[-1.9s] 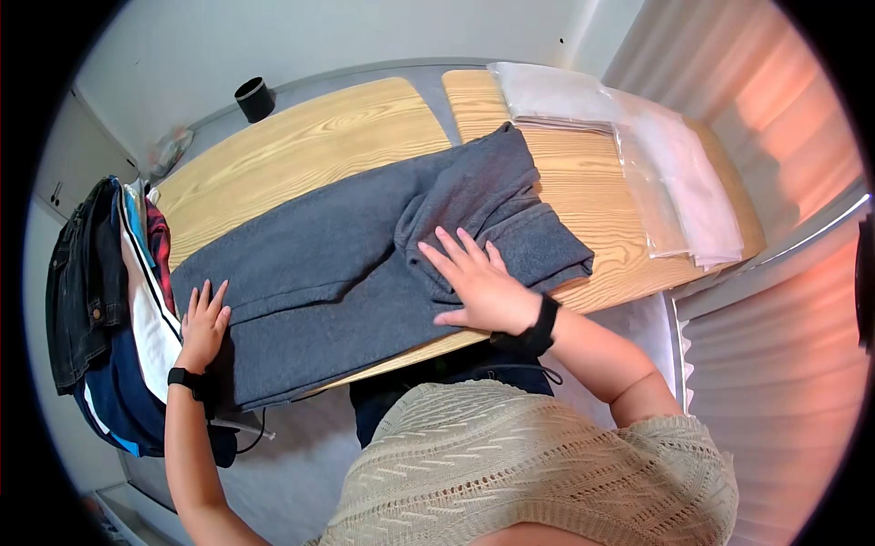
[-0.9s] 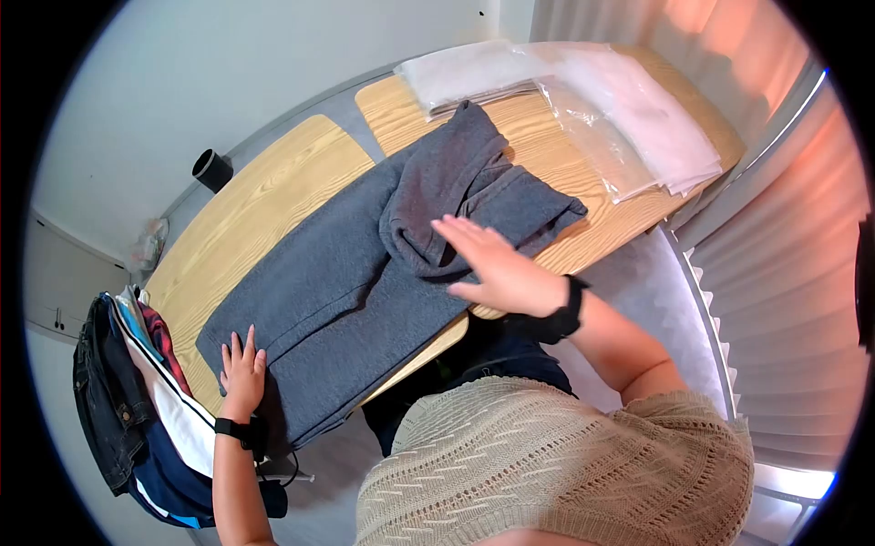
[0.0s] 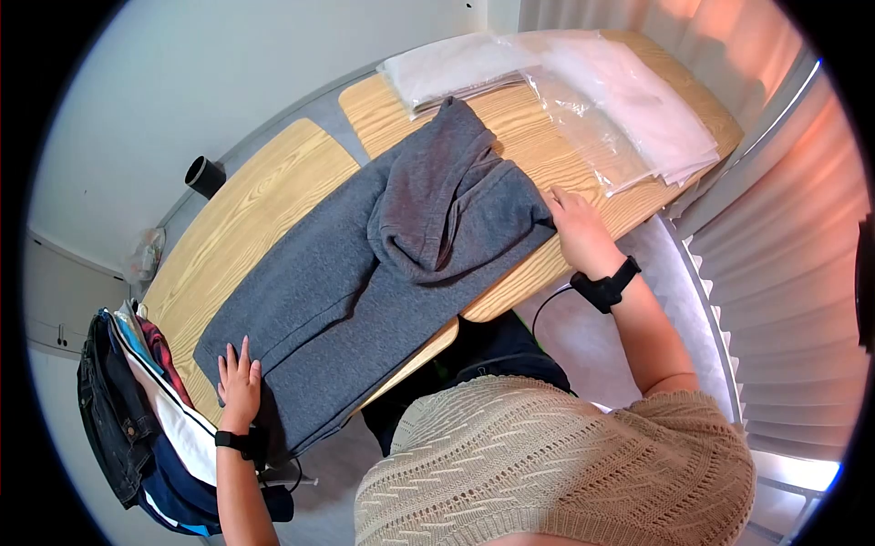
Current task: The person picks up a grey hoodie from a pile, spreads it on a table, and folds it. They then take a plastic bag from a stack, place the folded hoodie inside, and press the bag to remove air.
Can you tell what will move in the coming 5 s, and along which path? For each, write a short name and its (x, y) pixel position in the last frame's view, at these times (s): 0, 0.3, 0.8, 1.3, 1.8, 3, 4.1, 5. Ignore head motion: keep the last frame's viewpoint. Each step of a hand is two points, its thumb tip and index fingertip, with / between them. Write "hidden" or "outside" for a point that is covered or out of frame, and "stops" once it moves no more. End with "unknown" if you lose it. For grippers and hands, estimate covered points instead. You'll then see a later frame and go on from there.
grey zip hoodie: (366, 273) (368, 278) (386, 246) (371, 229) (373, 224) (375, 236) (345, 281) (334, 316)
left hand: (256, 362)/(245, 338) (289, 332)/(273, 271) (383, 254)/(398, 228) (386, 267)/(399, 233) (399, 262)/(412, 232) (372, 275)/(384, 248) (287, 337)/(280, 285) (229, 373)/(243, 389)
right hand: (565, 216)/(545, 185) (556, 216)/(553, 179) (566, 141)/(539, 112) (469, 115)/(451, 112) (449, 105)/(439, 107) (446, 106)/(443, 110) (444, 168)/(418, 132) (424, 280)/(397, 267)

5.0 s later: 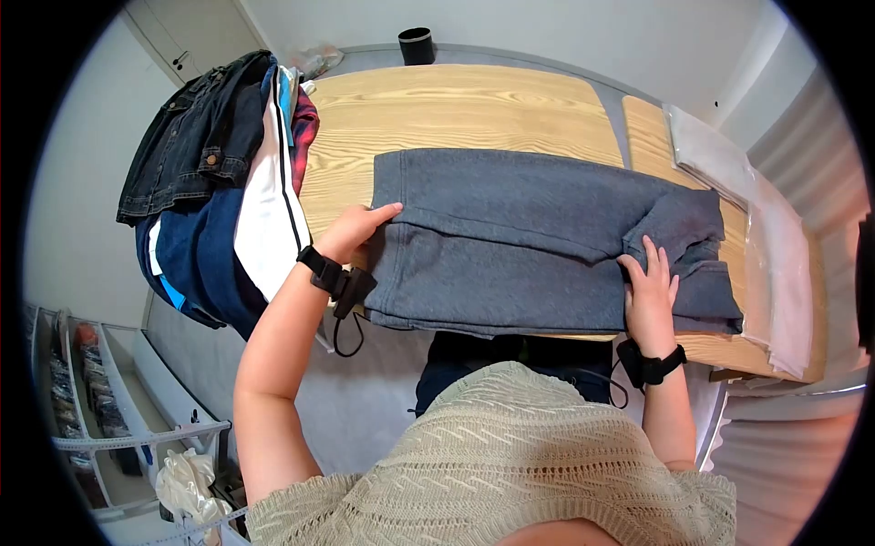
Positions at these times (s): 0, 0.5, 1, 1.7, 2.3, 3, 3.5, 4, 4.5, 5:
grey zip hoodie: (547, 246) (542, 251) (532, 257) (522, 250) (513, 251) (580, 253) (640, 255) (635, 251) (628, 254) (621, 252)
left hand: (401, 201)/(384, 225) (381, 235)/(382, 236) (364, 238)/(384, 247) (358, 234)/(380, 252) (348, 228)/(384, 245) (427, 181)/(428, 173) (640, 228)/(610, 212) (549, 231)/(556, 209) (524, 227)/(514, 230) (526, 231)/(516, 234)
right hand: (632, 283)/(625, 258) (505, 280)/(496, 241) (513, 256)/(511, 248) (420, 186)/(416, 193) (416, 265)/(414, 220) (486, 287)/(497, 234) (655, 245)/(631, 237) (619, 268)/(645, 222) (616, 281)/(636, 241) (659, 289)/(657, 256)

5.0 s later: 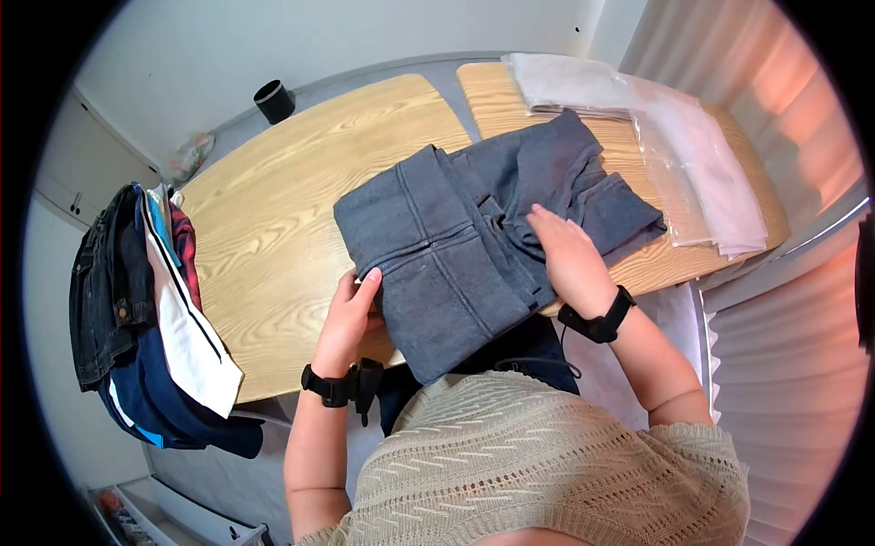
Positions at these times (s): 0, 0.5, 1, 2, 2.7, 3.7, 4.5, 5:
grey zip hoodie: (487, 235) (485, 234) (485, 248) (564, 207) (548, 199) (525, 204) (412, 241) (432, 224)
left hand: (373, 267)/(376, 267) (391, 267)/(395, 261) (422, 228)/(410, 202) (565, 238)/(575, 192) (537, 180)/(532, 154) (424, 180)/(428, 169) (389, 343)/(373, 277) (408, 344)/(404, 285)
right hand: (545, 252)/(527, 220) (477, 254)/(477, 207) (470, 262)/(463, 220) (577, 263)/(554, 256) (607, 239)/(607, 219) (619, 203)/(604, 173) (519, 262)/(481, 217) (507, 198)/(507, 165)

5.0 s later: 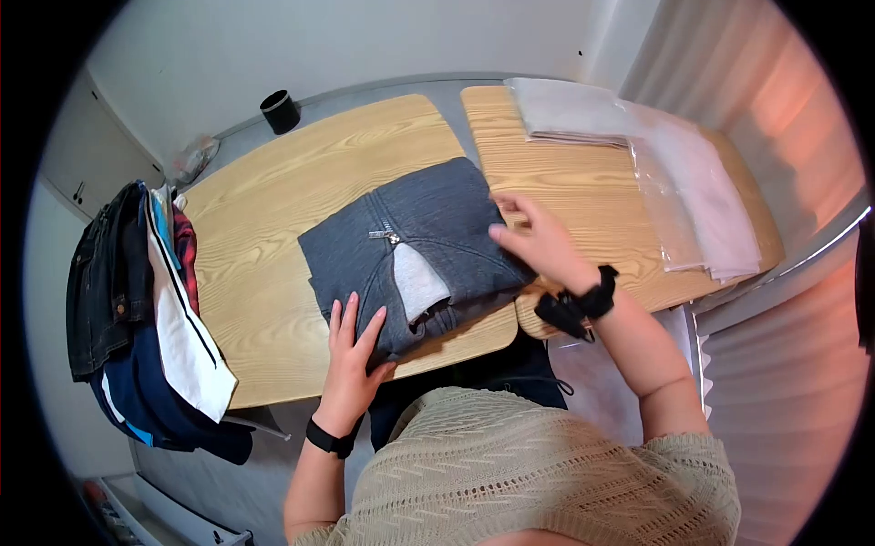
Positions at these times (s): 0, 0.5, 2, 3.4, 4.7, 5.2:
grey zip hoodie: (417, 253) (416, 257) (366, 273) (571, 239) (568, 265) (536, 266)
clear plastic bag: (680, 188) (680, 188) (347, 256) (331, 256) stops
left hand: (390, 366)/(388, 310) (385, 362)/(386, 312) (265, 304)/(280, 261) (241, 282)/(235, 254) (511, 256)/(497, 240) (465, 294)/(441, 270)
right hand: (492, 230)/(494, 196) (444, 241)/(437, 194) (337, 367)/(344, 365) (646, 253)/(635, 252) (628, 292)/(630, 268) (631, 275)/(636, 243)

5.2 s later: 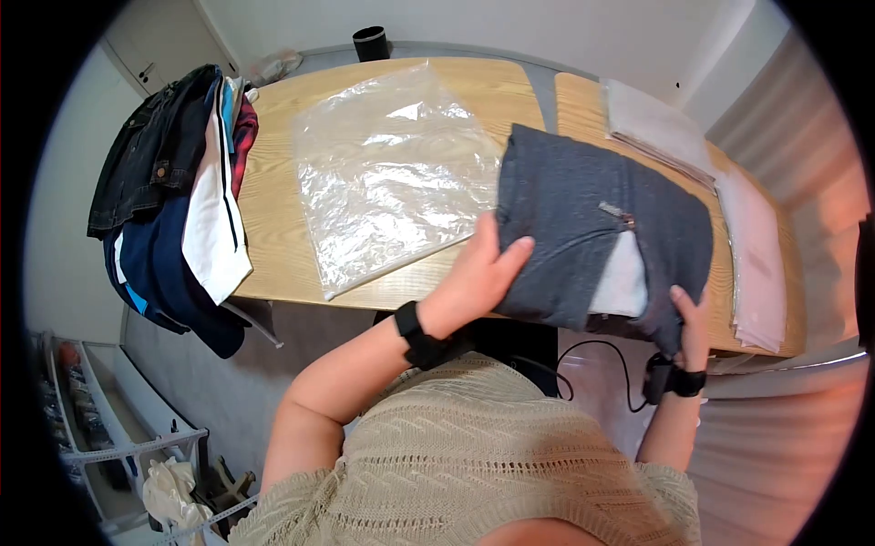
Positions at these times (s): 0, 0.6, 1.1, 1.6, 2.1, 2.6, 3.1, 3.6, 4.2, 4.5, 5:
grey zip hoodie: (602, 235) (596, 233) (596, 233) (596, 233) (596, 233) (608, 249) (611, 246) (609, 249) (535, 226) (539, 236) (547, 243)
clear plastic bag: (394, 175) (398, 178) (399, 165) (391, 171) (393, 165) (413, 150) (416, 150) (410, 149) (393, 152) stops
left hand: (529, 238)/(509, 212) (367, 271)/(364, 253) (374, 242)/(394, 219) (335, 257)/(357, 219) (346, 248)/(354, 198) (425, 234)/(439, 179) (429, 236)/(451, 182) (429, 231)/(447, 187) (431, 231)/(443, 182) (426, 208)/(423, 154) (437, 231)/(460, 175)
right hand: (676, 284)/(687, 260) (579, 294)/(579, 273) (532, 288)/(526, 273) (443, 247)/(446, 217) (456, 283)/(454, 235) (675, 255)/(685, 250) (666, 218)/(673, 165) (562, 192)/(581, 183) (491, 155)/(511, 138) (479, 171)/(498, 153) (476, 169)/(499, 154)

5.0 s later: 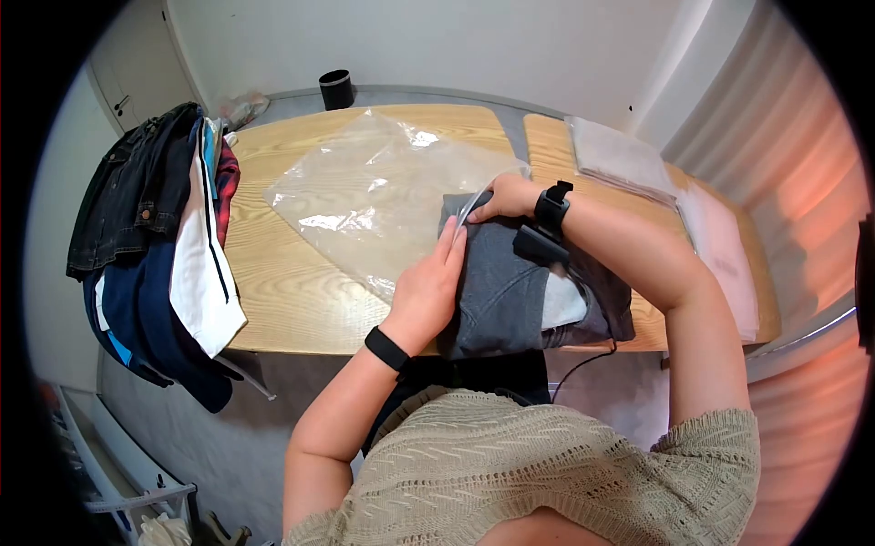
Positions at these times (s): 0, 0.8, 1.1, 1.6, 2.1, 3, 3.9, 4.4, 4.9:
grey zip hoodie: (533, 280) (526, 268) (526, 259) (508, 249) (505, 258) (431, 249) (378, 242) (383, 247) (325, 234)
clear plastic bag: (383, 202) (382, 212) (379, 210) (380, 205) (377, 201) (326, 211) (304, 225) (307, 240) (305, 232)
left hand: (439, 279)/(459, 225) (417, 317)/(430, 275) (415, 310)/(418, 268) (430, 307)/(441, 262) (424, 303)/(434, 265) (379, 310)/(386, 252) (350, 325)/(342, 290) (430, 315)/(419, 284) (430, 319)/(407, 293)
right hand: (466, 217)/(482, 201) (516, 316)/(488, 282) (505, 305)/(493, 264) (453, 290)/(449, 258) (590, 297)/(576, 291) (503, 271)/(476, 259) (445, 238)/(421, 236) (441, 247)/(411, 246) (360, 241)/(346, 246)

